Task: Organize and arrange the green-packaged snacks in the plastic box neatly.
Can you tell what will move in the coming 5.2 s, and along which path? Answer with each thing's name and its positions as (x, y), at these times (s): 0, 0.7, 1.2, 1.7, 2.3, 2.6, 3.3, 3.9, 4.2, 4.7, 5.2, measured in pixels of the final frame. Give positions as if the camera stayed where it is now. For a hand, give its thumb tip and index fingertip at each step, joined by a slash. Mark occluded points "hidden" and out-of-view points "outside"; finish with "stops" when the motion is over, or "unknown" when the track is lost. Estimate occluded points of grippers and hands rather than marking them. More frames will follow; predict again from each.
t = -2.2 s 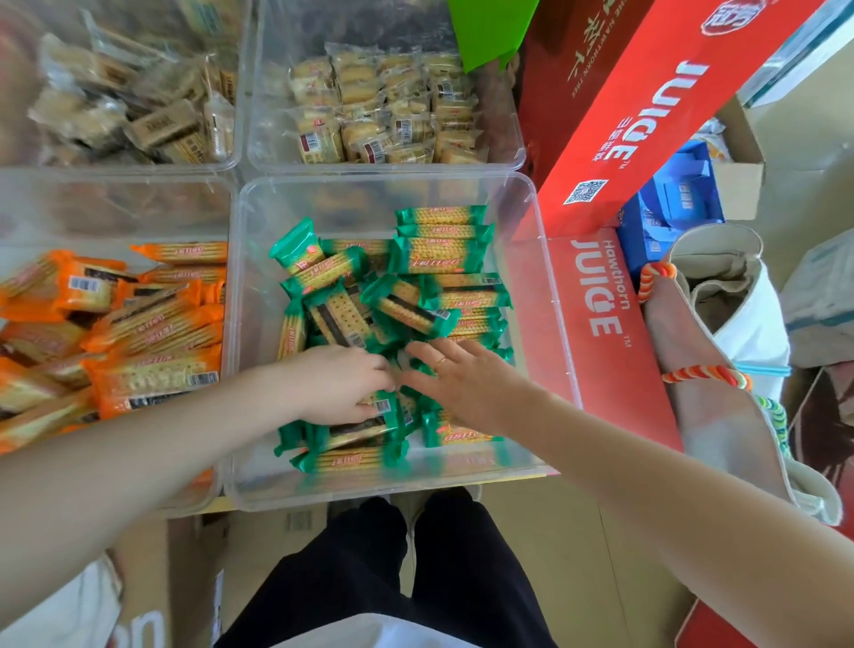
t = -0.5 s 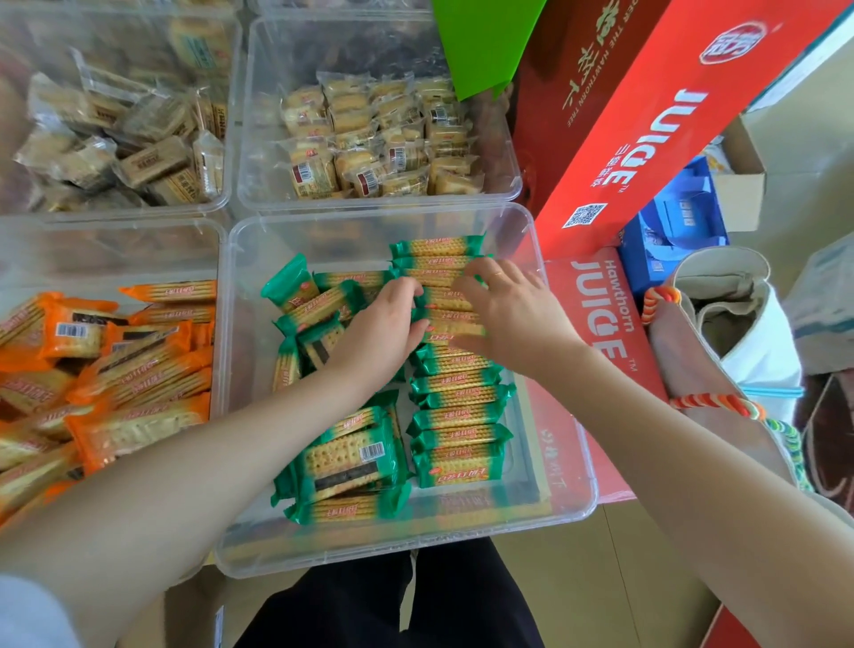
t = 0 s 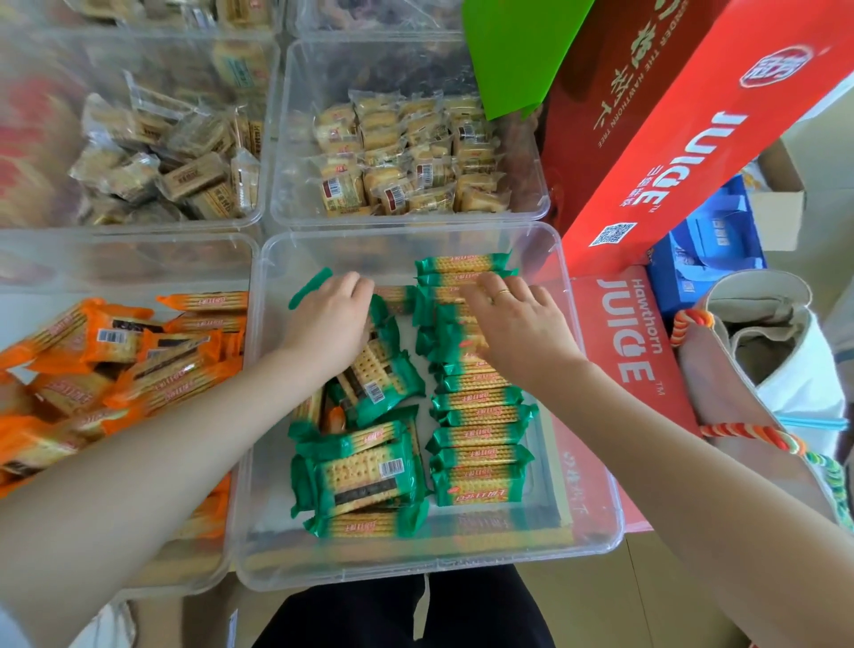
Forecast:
green cracker packet: (345, 309) (346, 281) (282, 345) (404, 339) (469, 356) (479, 378) stops
green cracker packet: (370, 378) (370, 378) (439, 378) (523, 377) (476, 371) hidden hidden hidden hidden hidden hidden
green cracker packet: (363, 477) (363, 477) (363, 477) (363, 477) (363, 477) (363, 477) (363, 477) (359, 450) (380, 446) (471, 411) (515, 455)
green cracker packet: (363, 438) (363, 438) (363, 438) (363, 438) hidden hidden hidden (362, 370) (342, 365) (464, 419) (507, 452)
left hand: (369, 310)/(372, 272) (351, 280)/(338, 250) (274, 318)/(266, 313) (389, 333)/(383, 315) (437, 364)/(429, 345) (462, 403)/(408, 305) (403, 423)/(406, 378) (339, 379)/(325, 354) (319, 382)/(311, 360) (460, 461)/(445, 413) (472, 477)/(464, 446)
right hand: (479, 341)/(462, 278) (428, 313)/(422, 295) (346, 393)/(348, 340) (521, 381)/(515, 364) (507, 404)/(502, 371) (488, 364)/(472, 288) (460, 405)/(458, 289) (388, 489)/(361, 434) (412, 450)/(394, 423) (496, 456)/(501, 405) (540, 482)/(519, 426)

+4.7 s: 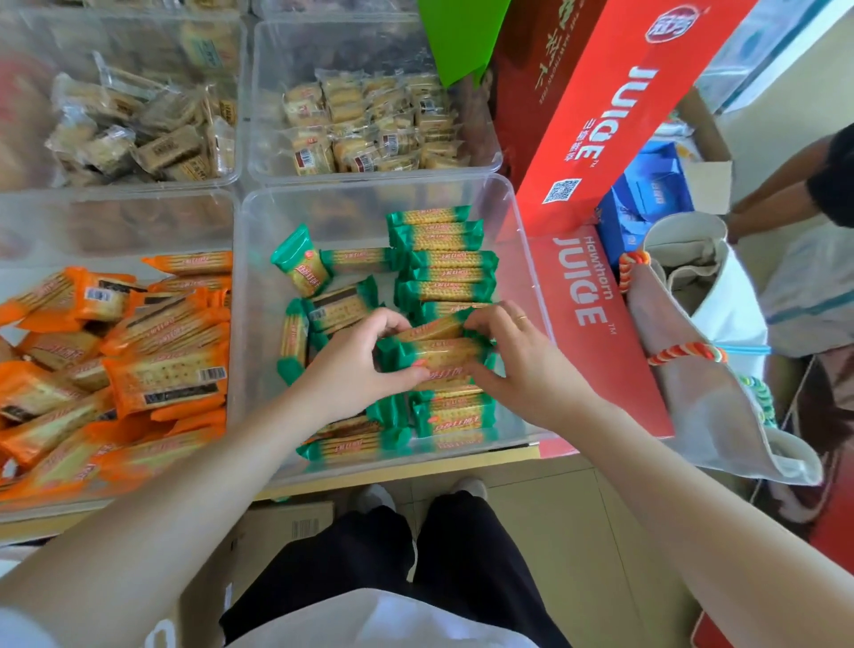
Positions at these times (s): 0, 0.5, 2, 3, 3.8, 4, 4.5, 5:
orange cracker packet: (318, 360) (318, 360) (318, 360) (318, 360) (330, 379) (333, 384) (161, 324) (129, 369)
green cracker packet: (440, 334) (483, 378) hidden hidden hidden hidden hidden hidden
green cracker packet: (438, 355) (481, 387) hidden hidden hidden hidden hidden hidden
green cracker packet: hidden hidden hidden hidden (342, 394) (399, 353) (340, 331) (351, 315)
left hand: (432, 369)/(418, 332) (446, 398)/(438, 378) (385, 405)/(417, 362) (316, 336)/(322, 330) (334, 341)/(337, 339) (322, 346)/(334, 329) (107, 329)/(91, 341) (225, 300)/(211, 273)
right hand: (464, 367)/(467, 326) (504, 390)/(484, 346) (477, 372)/(472, 377) (428, 334)/(424, 330) (359, 398)/(340, 363) (400, 344)/(397, 332) (341, 328)/(340, 319) (353, 310)/(350, 300)

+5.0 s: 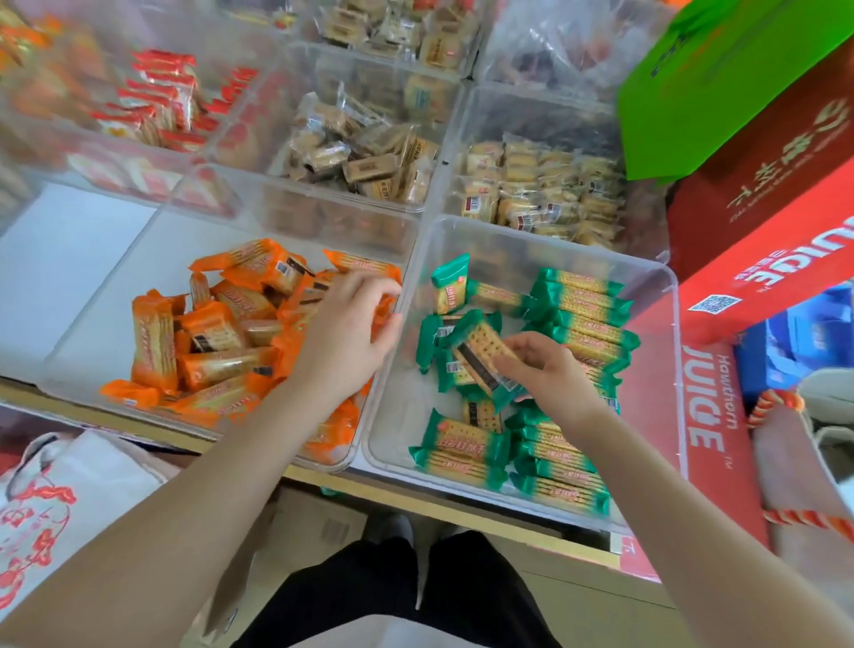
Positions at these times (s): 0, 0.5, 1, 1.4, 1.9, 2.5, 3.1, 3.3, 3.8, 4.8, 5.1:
orange cracker packet: (300, 341) (327, 317) stops
green cracker packet: (451, 285) (451, 285) (477, 297) (521, 250) (507, 271) (478, 298) (469, 294) (470, 300) (480, 303) (484, 294) (486, 291)
green cracker packet: (496, 297) (481, 290) (507, 265) (528, 244) hidden hidden hidden hidden hidden hidden hidden
green cracker packet: (469, 328) (469, 328) (469, 328) (502, 309) (487, 339) (483, 323) (472, 323) (477, 319) hidden hidden (478, 310)
green cracker packet: (482, 357) (482, 357) (482, 357) (482, 357) (482, 357) (482, 357) (482, 357) (482, 357) (482, 357) (487, 295) (450, 273)
green cracker packet: (486, 358) (440, 300) (439, 360) (438, 404) stops
left hand: (397, 312)/(393, 285) (434, 306)/(431, 280) (463, 349)/(464, 337) (516, 335)/(494, 295) (478, 382)/(476, 325) (455, 298)/(471, 255) (436, 280)/(441, 277) (439, 279)/(443, 286) (455, 296)/(457, 289) (481, 290)/(485, 278) (431, 274)/(431, 251)
right hand: (492, 356)/(491, 345) (493, 273)/(481, 257) (478, 301)/(473, 290) (528, 250)/(533, 224) (506, 264)/(505, 237) (484, 286)/(480, 268) (502, 322)/(489, 317) (503, 305)/(496, 302) (496, 314)/(480, 316) (499, 314)/(521, 283) (429, 371)/(431, 323)

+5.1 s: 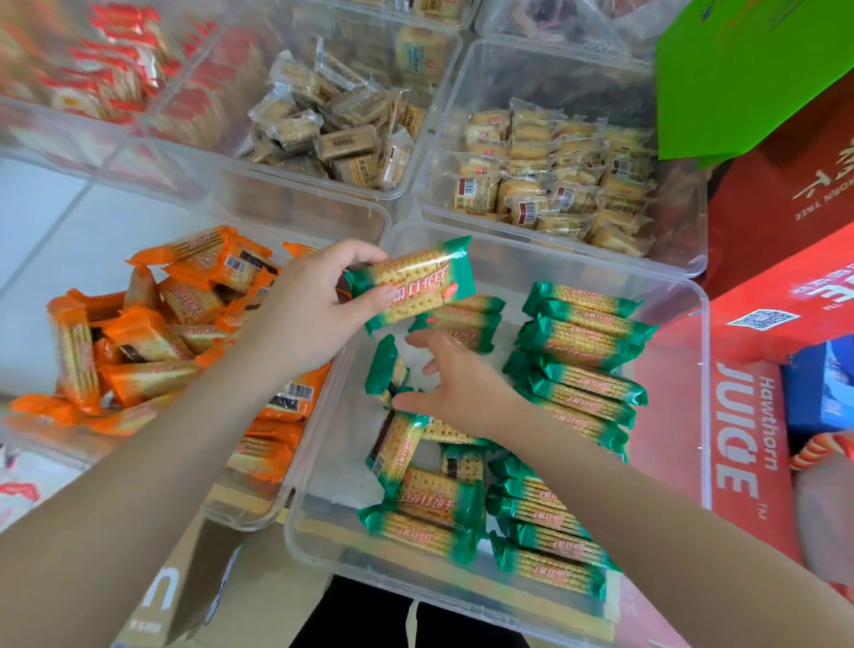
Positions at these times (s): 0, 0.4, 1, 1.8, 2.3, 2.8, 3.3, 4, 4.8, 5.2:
green cracker packet: (412, 282) (407, 286) (457, 285) (467, 316) (463, 334) stops
green cracker packet: (388, 371) (410, 372) (506, 341) (469, 329) (460, 362) (460, 362) hidden hidden hidden hidden
green cracker packet: (396, 448) (396, 448) (396, 448) (396, 448) (396, 448) (396, 448) (371, 452) (396, 453) (453, 390) (442, 383)
green cracker packet: (451, 432) (451, 432) (451, 432) (451, 432) (451, 432) (435, 405) (443, 374) (449, 372) (466, 375) (477, 377)
left hand: (389, 282)/(392, 252) (390, 279)/(392, 252) (425, 269)/(442, 267) (442, 336)/(454, 293) (435, 333)/(446, 305) (408, 324)/(443, 301) (396, 382)/(410, 381) (398, 416)/(400, 408) (443, 411)/(460, 336) (382, 383)/(396, 363)
right hand: (392, 396)/(402, 334) (418, 396)/(420, 330) (546, 354)/(538, 286) (467, 342)/(470, 302) (465, 340)/(473, 308) (455, 434)/(428, 393) (445, 389)/(455, 362) (483, 358)/(475, 342) (470, 399)/(463, 370) (510, 462)/(495, 452)

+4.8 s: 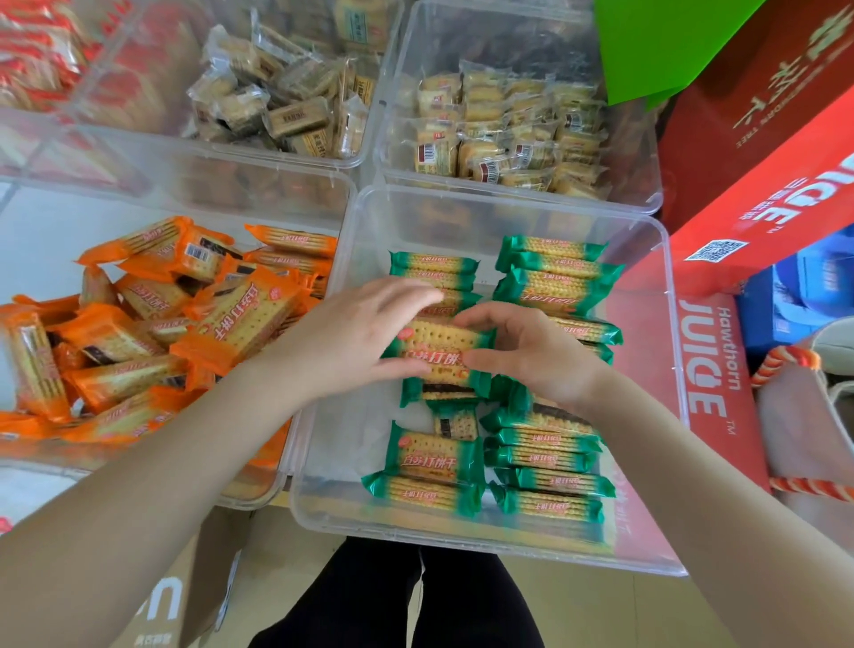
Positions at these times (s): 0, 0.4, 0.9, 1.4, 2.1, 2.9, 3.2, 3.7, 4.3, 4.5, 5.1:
green cracker packet: (440, 345) (427, 344) (434, 343) (433, 346) (429, 344) stops
green cracker packet: (444, 386) (444, 386) (425, 380) (434, 381) (418, 377) (452, 379) (436, 368) (434, 367) (419, 364) (419, 364) hidden
green cracker packet: (434, 456) (434, 456) (434, 456) (434, 456) (434, 456) (434, 456) (434, 456) (434, 456) (418, 453) (436, 423) (410, 366)
green cracker packet: (422, 493) (422, 493) (422, 493) (422, 493) (422, 493) (422, 493) (422, 493) (422, 493) (422, 493) (422, 493) (405, 494)
left hand: (433, 368)/(440, 295) (368, 354)/(378, 332) (397, 322)/(401, 309) (409, 337)/(397, 311) (376, 326)/(390, 326) (416, 366)/(424, 351) (408, 373)/(406, 346) (386, 334)/(395, 322) (406, 434)/(410, 398) (412, 429)/(416, 391) (405, 375)/(387, 346)
right hand: (457, 355)/(447, 326) (502, 414)/(487, 405) (434, 390)/(446, 365) (445, 416)/(428, 393) (453, 364)/(434, 366) (454, 351)/(465, 317) (458, 339)/(455, 306) (465, 395)/(465, 382) (429, 451)/(421, 421) (433, 418)/(426, 387) (397, 492)/(440, 497)

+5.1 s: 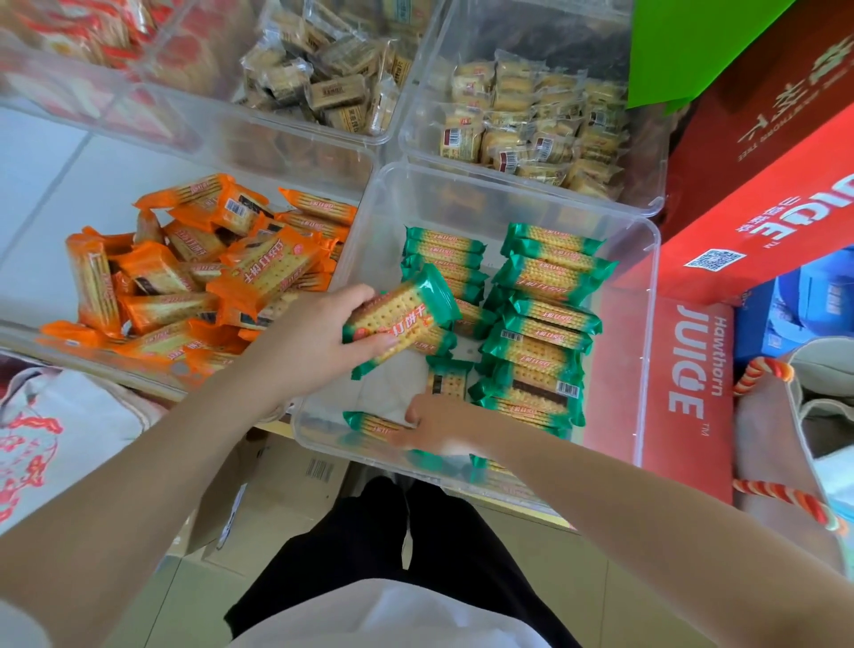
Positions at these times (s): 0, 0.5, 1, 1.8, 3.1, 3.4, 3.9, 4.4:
green cracker packet: (399, 318) (405, 283) (373, 323) (405, 344) (426, 356) (428, 346) hidden hidden
green cracker packet: (387, 432) (450, 337) (442, 314) (409, 353) (420, 371) (411, 370) stops
green cracker packet: (447, 383) (447, 383) (447, 383) (447, 383) (467, 380) (466, 381) (448, 382) (440, 337)
left hand: (399, 332)/(388, 306) (398, 285)/(391, 287) (388, 262)/(404, 288) (418, 368)/(398, 312) (406, 336)/(426, 320) (408, 344)/(413, 308) (461, 349)/(471, 357) (422, 327)/(414, 279)
right hand: (383, 436)/(421, 447) (467, 369)/(461, 319) (454, 277)/(445, 282) (411, 309)/(425, 318) (494, 362)/(482, 358) (490, 372)/(495, 363) (476, 360)/(459, 339) (438, 372)/(445, 343)

